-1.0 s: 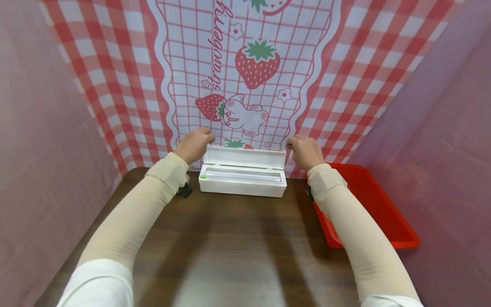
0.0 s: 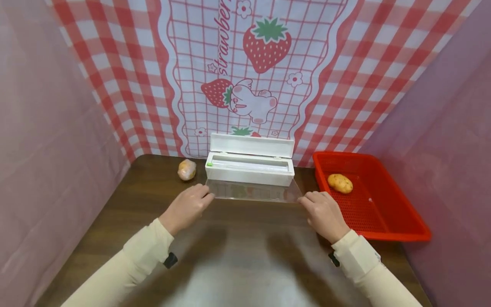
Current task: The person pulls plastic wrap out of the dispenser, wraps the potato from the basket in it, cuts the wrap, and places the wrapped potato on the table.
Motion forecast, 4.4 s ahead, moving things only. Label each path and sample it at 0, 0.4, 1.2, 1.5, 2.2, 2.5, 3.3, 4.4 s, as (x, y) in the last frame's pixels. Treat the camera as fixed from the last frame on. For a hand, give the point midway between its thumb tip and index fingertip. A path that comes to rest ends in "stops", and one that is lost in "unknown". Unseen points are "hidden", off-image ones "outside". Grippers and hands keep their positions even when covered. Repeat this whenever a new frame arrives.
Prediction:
clear plastic wrap sheet: (252, 190) (251, 193) (253, 172) (254, 169) (255, 186) (254, 208) (250, 216) (248, 216)
left hand: (214, 195) (214, 198) (215, 170) (215, 167) (213, 193) (211, 232) (217, 253) (206, 260)
right hand: (305, 203) (304, 208) (311, 175) (314, 171) (317, 204) (313, 240) (291, 259) (298, 265)

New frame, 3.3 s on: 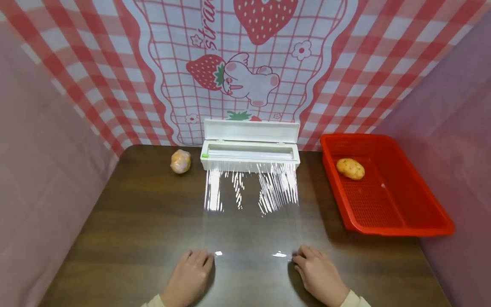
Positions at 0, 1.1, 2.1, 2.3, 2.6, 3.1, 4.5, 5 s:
left hand: (216, 259) (205, 266) (197, 239) stops
right hand: (298, 261) (306, 267) (368, 177) (372, 171) (372, 165) (367, 167) (358, 171) (359, 171)

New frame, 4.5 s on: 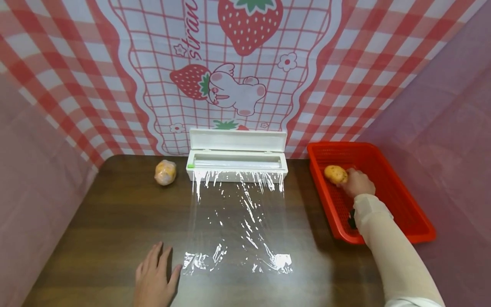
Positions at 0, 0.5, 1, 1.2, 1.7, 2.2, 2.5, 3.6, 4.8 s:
yellow potato: (335, 175) (339, 176) (343, 173) (344, 173) (345, 171) (338, 169) (333, 169) (320, 179) (299, 195)
right hand: (344, 178) (345, 178) (350, 176) (351, 176) (353, 174) (347, 172) (343, 173) (332, 182) (309, 197)

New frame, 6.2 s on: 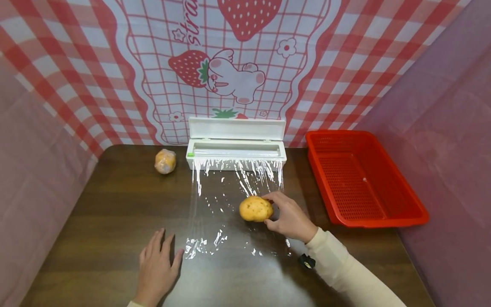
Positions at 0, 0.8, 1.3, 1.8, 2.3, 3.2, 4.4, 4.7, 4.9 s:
yellow potato: (256, 209) (242, 222) (240, 225) (236, 226) (236, 226) (236, 225) (235, 215) (237, 213) (238, 211)
clear plastic wrap sheet: (236, 207) (236, 207) (236, 207) (236, 206) (237, 206) (237, 201) (238, 193) stops
left hand: (183, 242) (184, 240) (229, 252) (233, 250) (233, 247) (235, 234) (237, 208) (230, 213) (223, 206)
right hand: (267, 209) (253, 223) (250, 225) (248, 223) (242, 236) (240, 228) (241, 211) (242, 207) (242, 205)

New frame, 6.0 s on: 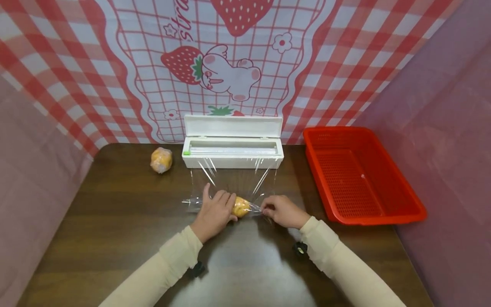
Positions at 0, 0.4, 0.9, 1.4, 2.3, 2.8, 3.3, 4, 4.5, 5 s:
yellow potato: (238, 206) (238, 205) (239, 206) (238, 201) (235, 195) (235, 194) (234, 190) (234, 183) (234, 175) (234, 170)
clear plastic wrap sheet: (233, 189) (234, 188) (234, 188) (233, 186) (235, 180) (233, 179) (233, 176) (232, 172) (232, 170) (232, 167)
left hand: (241, 206) (241, 205) (241, 205) (240, 202) (243, 190) (235, 196) (236, 191) (237, 183) (236, 177) (239, 170)
right hand: (267, 212) (262, 219) (282, 206) (247, 210) (242, 195) (241, 191) (239, 189) (237, 181) (239, 174) (241, 170)

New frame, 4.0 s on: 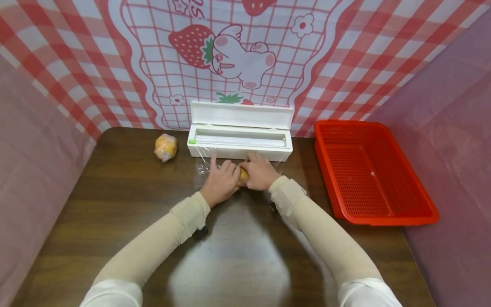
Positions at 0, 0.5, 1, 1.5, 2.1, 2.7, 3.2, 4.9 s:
yellow potato: (242, 177) (241, 168) (242, 163) (241, 162) (228, 165) (228, 165) (228, 165) (239, 167)
clear plastic wrap sheet: (240, 165) (240, 163) (241, 160) (240, 159) (216, 166) (216, 166) (216, 166) (239, 166)
left hand: (243, 176) (243, 170) (246, 162) (245, 161) (221, 149) (203, 144) (203, 146) (231, 164)
right hand: (244, 173) (246, 166) (248, 163) (247, 161) (229, 148) (202, 147) (218, 146) (240, 164)

